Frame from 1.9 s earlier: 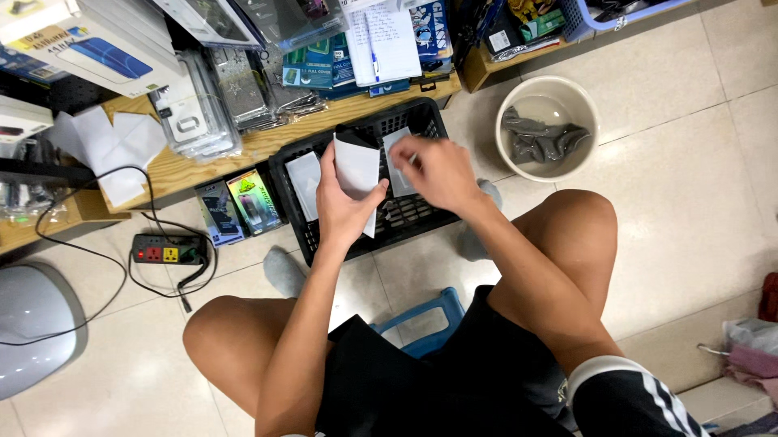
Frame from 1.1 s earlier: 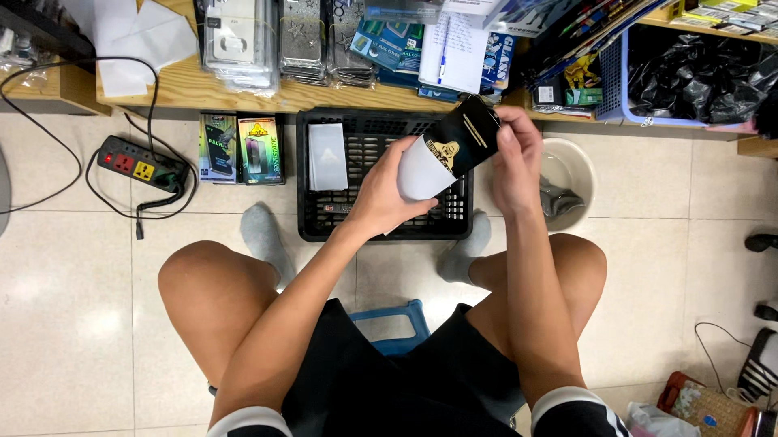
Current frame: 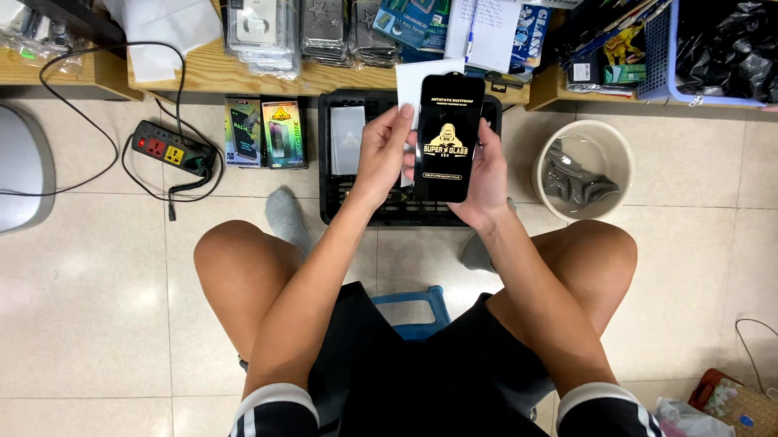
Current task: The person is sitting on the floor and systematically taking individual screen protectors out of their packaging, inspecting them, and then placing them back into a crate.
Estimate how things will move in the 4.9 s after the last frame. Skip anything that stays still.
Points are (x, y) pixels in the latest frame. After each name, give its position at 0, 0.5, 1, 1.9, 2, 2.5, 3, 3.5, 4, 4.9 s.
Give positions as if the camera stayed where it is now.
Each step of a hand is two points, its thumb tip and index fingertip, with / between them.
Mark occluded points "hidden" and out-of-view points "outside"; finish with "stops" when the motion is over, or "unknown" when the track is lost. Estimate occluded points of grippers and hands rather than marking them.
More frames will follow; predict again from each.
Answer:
black Super Glass screen protector: (449, 137) (434, 135) (440, 133) (463, 99) (440, 93) (431, 111) (433, 110) (430, 114) (432, 121) (571, 93)
white paper sleeve: (411, 97) (409, 85) (393, 93) (386, 96) (405, 110) (401, 112) (399, 112) (374, 117) (392, 139) (466, 154)
left hand: (409, 109)/(421, 127) (405, 100)/(411, 124) (408, 106)/(418, 126) (381, 101)/(399, 86) (403, 111)/(420, 97) (413, 114)/(419, 121) (416, 110)/(415, 123) (412, 112)/(415, 120) (424, 132)/(413, 100) (448, 158)/(446, 144)
right hand: (481, 118)/(429, 119) (472, 115)/(402, 146) (476, 125)/(410, 129) (482, 128)/(455, 106) (445, 134)/(455, 104) (458, 128)/(457, 106) (464, 133)/(467, 101) (461, 136)/(465, 106) (419, 154)/(462, 106) (633, 99)/(547, 72)

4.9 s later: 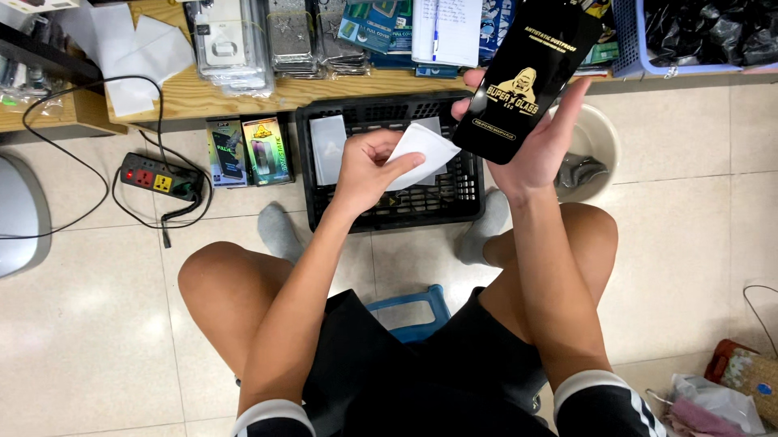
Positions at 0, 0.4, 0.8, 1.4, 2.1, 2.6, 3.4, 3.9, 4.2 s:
black Super Glass screen protector: (525, 83) (473, 99) (457, 121) hidden hidden hidden hidden hidden hidden
white paper sleeve: (419, 155) (408, 190) (396, 192) (395, 150) (394, 152) (359, 147) (399, 152) stops
white paper sleeve: (328, 149) (328, 149) (328, 149) (328, 149) (328, 149) (328, 149) (328, 148) (341, 106) (346, 151)
left hand: (422, 158)/(418, 144) (434, 180)/(431, 173) (430, 164)/(425, 179) (387, 127)/(386, 123) (358, 125)/(354, 120) (373, 138)/(369, 131) (410, 152)/(413, 144) (349, 105)/(297, 109) (353, 115)/(323, 108)
right hand: (585, 82)/(499, 65) (529, 91)/(439, 87) (544, 95)/(508, 45) (389, 172)/(410, 115) (417, 190)/(437, 171) (382, 169)/(389, 169) (350, 164)/(350, 169) (383, 151)/(391, 143) (380, 209)/(382, 195)

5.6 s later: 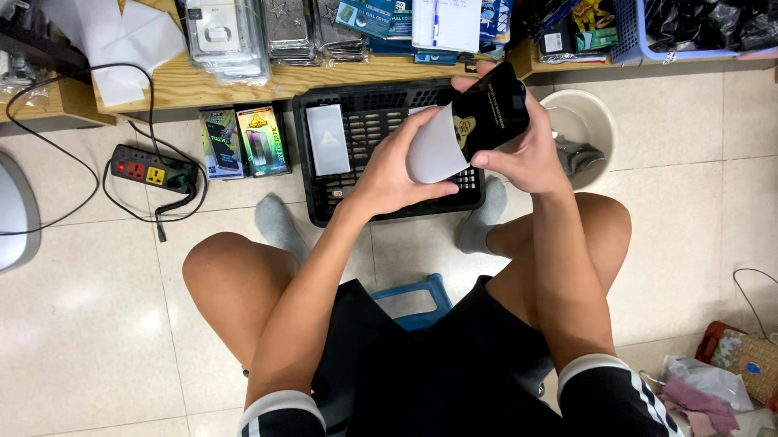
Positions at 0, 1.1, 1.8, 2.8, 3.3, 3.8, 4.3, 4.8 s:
black Super Glass screen protector: (486, 117) (441, 130) (422, 123) (423, 123) (437, 89) (399, 105) (397, 104) (403, 106)
white paper sleeve: (435, 151) (403, 102) (363, 103) (366, 102) (407, 100) (363, 102) (340, 95) (342, 96)
left hand: (457, 192)/(439, 112) (405, 103)/(424, 122) (384, 103)/(388, 128) (388, 110)/(398, 121) (387, 108)/(403, 97) (377, 110)/(391, 106) (373, 98)/(387, 94) (379, 100)/(386, 118)
right hand: (475, 162)/(479, 72) (471, 106)/(425, 114) (458, 109)/(389, 131) (462, 116)/(393, 138) (448, 120)/(450, 92) (438, 125)/(432, 97) (438, 126)/(432, 101) (445, 129)/(434, 106)

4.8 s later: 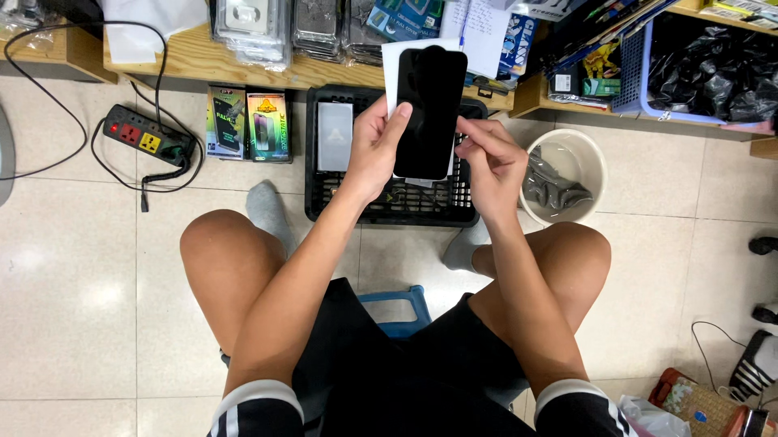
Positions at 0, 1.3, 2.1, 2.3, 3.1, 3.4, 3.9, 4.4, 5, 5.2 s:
black Super Glass screen protector: (429, 113) (584, 101) (495, 114) (504, 127) hidden hidden hidden hidden hidden hidden
white paper sleeve: (391, 90) (436, 156) (451, 188) (443, 191) (420, 149) (409, 133) (426, 162) (427, 150) stops
left hand: (408, 103)/(412, 121) (441, 147)/(436, 164) (459, 167)/(451, 184) (457, 170)/(445, 185) (418, 124)/(426, 110) (399, 118)/(398, 97) (399, 120)/(388, 100) (389, 116)/(376, 100) (427, 148)/(424, 132) (429, 142)/(423, 126)
right hand: (464, 141)/(459, 118) (624, 116)/(557, 74) (547, 142)/(503, 95) (596, 129)/(561, 72) (461, 149)/(477, 103) (397, 174)/(426, 122) (413, 179)/(432, 164) (413, 162)/(427, 159) (329, 164)/(353, 156) (343, 159)/(354, 156)

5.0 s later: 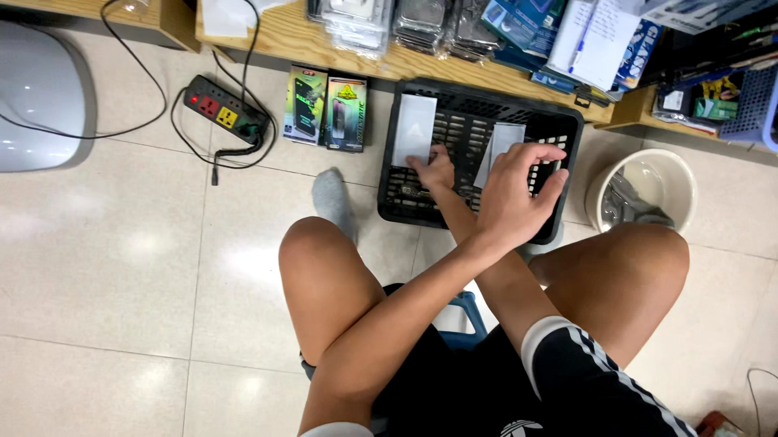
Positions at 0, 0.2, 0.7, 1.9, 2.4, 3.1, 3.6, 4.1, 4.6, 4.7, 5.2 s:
black Super Glass screen protector: hidden hidden hidden (540, 87) (595, 146) (669, 171) (728, 158) (604, 172) stops
white paper sleeve: (413, 131) (419, 126) (445, 120) (596, 168) (623, 177) (656, 218) (596, 169) (663, 138) (646, 139) stops
left hand: (562, 172)/(562, 153) (568, 166)/(564, 147) (560, 154)/(551, 123) (562, 127)/(502, 90) (567, 188)/(596, 117) (602, 242)/(620, 152) (554, 141)/(532, 95) (590, 130)/(574, 157) (585, 134)/(569, 159) stops
right hand: (406, 158)/(429, 151) (419, 153)/(430, 151) (461, 140)/(469, 128) (552, 211)/(554, 194) (602, 155)/(592, 152) (628, 214)/(668, 124) outside/(726, 114) (638, 167)/(577, 155) (634, 163)/(571, 141) (636, 164)/(569, 142) (641, 169)/(568, 147)

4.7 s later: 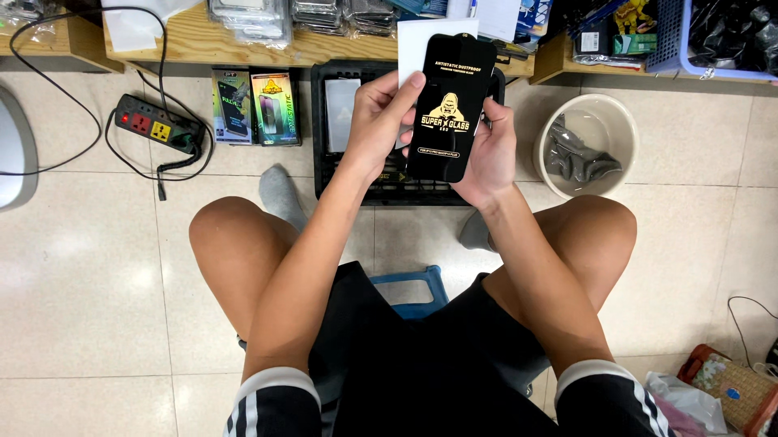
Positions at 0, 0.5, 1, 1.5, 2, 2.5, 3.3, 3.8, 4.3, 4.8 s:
black Super Glass screen protector: (450, 108) (452, 109) (453, 110) (456, 108) (445, 77) (435, 75) (439, 76) (448, 80) (515, 63) (579, 65)
white paper sleeve: (412, 61) (411, 63) (414, 63) (412, 61) (417, 66) (392, 53) (395, 55) (411, 86) (426, 107) (453, 139)
left hand: (421, 78)/(419, 104) (422, 80)/(420, 104) (424, 81)/(420, 103) (419, 79)/(434, 93) (431, 92)/(449, 92) (405, 70)/(414, 89) (408, 74)/(418, 89) (426, 86)/(432, 82) (422, 86)/(432, 94) (455, 133)/(446, 150)
right hand: (483, 99)/(422, 89) (486, 102)/(420, 95) (490, 105)/(423, 99) (503, 110)/(464, 96) (429, 124)/(460, 64) (477, 97)/(473, 70) (472, 101)/(472, 76) (464, 105)/(487, 65) (523, 92)/(531, 86) (585, 64)/(568, 77)

